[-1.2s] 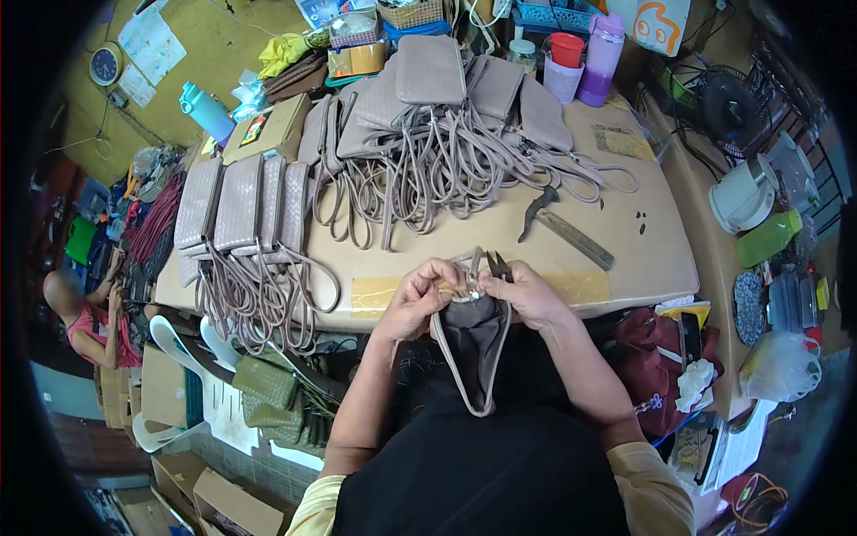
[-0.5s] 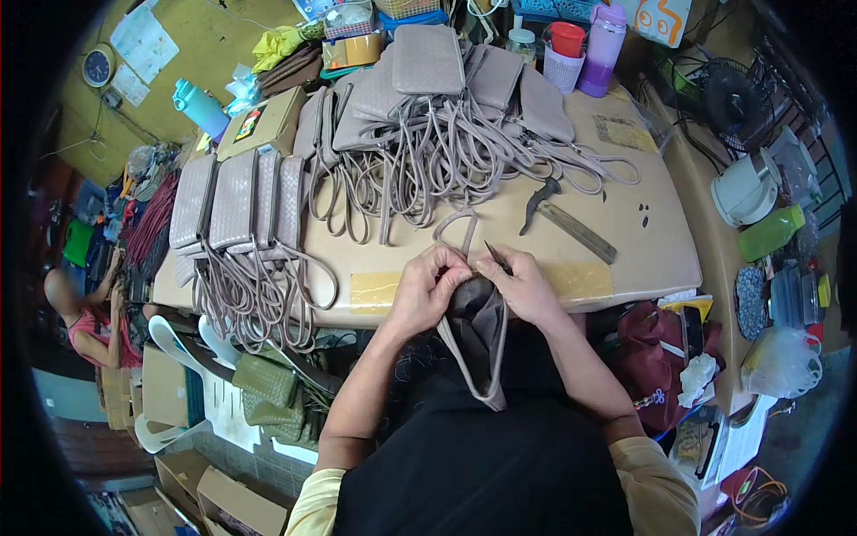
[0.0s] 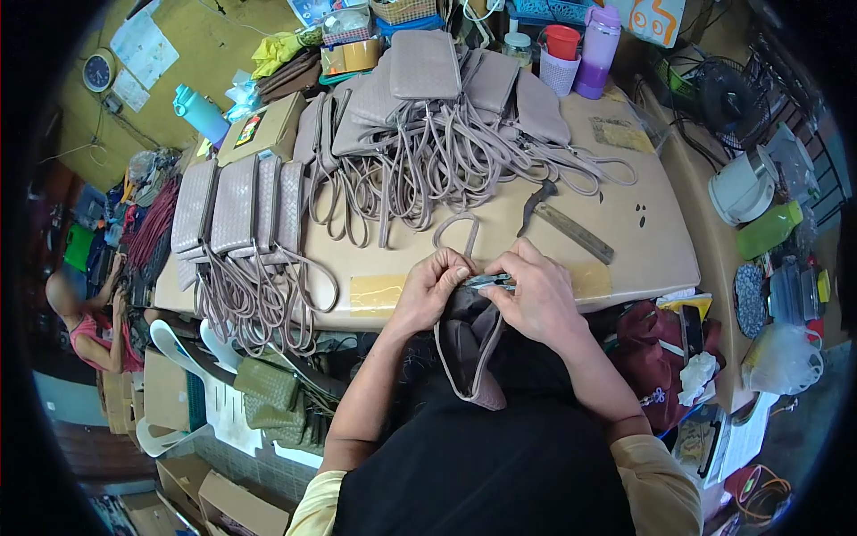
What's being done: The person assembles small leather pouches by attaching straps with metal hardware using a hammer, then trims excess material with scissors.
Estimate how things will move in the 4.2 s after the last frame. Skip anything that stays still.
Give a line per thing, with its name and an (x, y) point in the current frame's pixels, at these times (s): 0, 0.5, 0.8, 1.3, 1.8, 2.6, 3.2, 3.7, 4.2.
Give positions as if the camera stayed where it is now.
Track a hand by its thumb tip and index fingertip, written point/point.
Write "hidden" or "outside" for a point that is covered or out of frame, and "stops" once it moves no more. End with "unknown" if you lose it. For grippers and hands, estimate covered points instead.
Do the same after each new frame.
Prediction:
open taupe leather pouch with wrist strap: (470, 339) (472, 337) (467, 340) (468, 345) (470, 346) (481, 343) (460, 325) (467, 339) (456, 340)
small black thread snips: (490, 281) (514, 269) (507, 268) (506, 262) (490, 268) (493, 287) (500, 259) (472, 287) (538, 231)
left hand: (466, 267)/(466, 273) (440, 258)/(446, 266) (381, 242)/(368, 229) (472, 285)/(471, 277) (465, 281)/(460, 281) (460, 272)/(456, 269) (436, 294)/(434, 278) (441, 277)/(445, 252) (434, 282)/(438, 261)
right hand: (489, 292)/(495, 276) (490, 276)/(492, 266) (487, 278)/(487, 284) (487, 268)/(493, 277) (474, 275)/(482, 264) (486, 293)/(497, 276) (473, 267)/(478, 272) (467, 287)/(468, 274) (537, 236)/(542, 228)

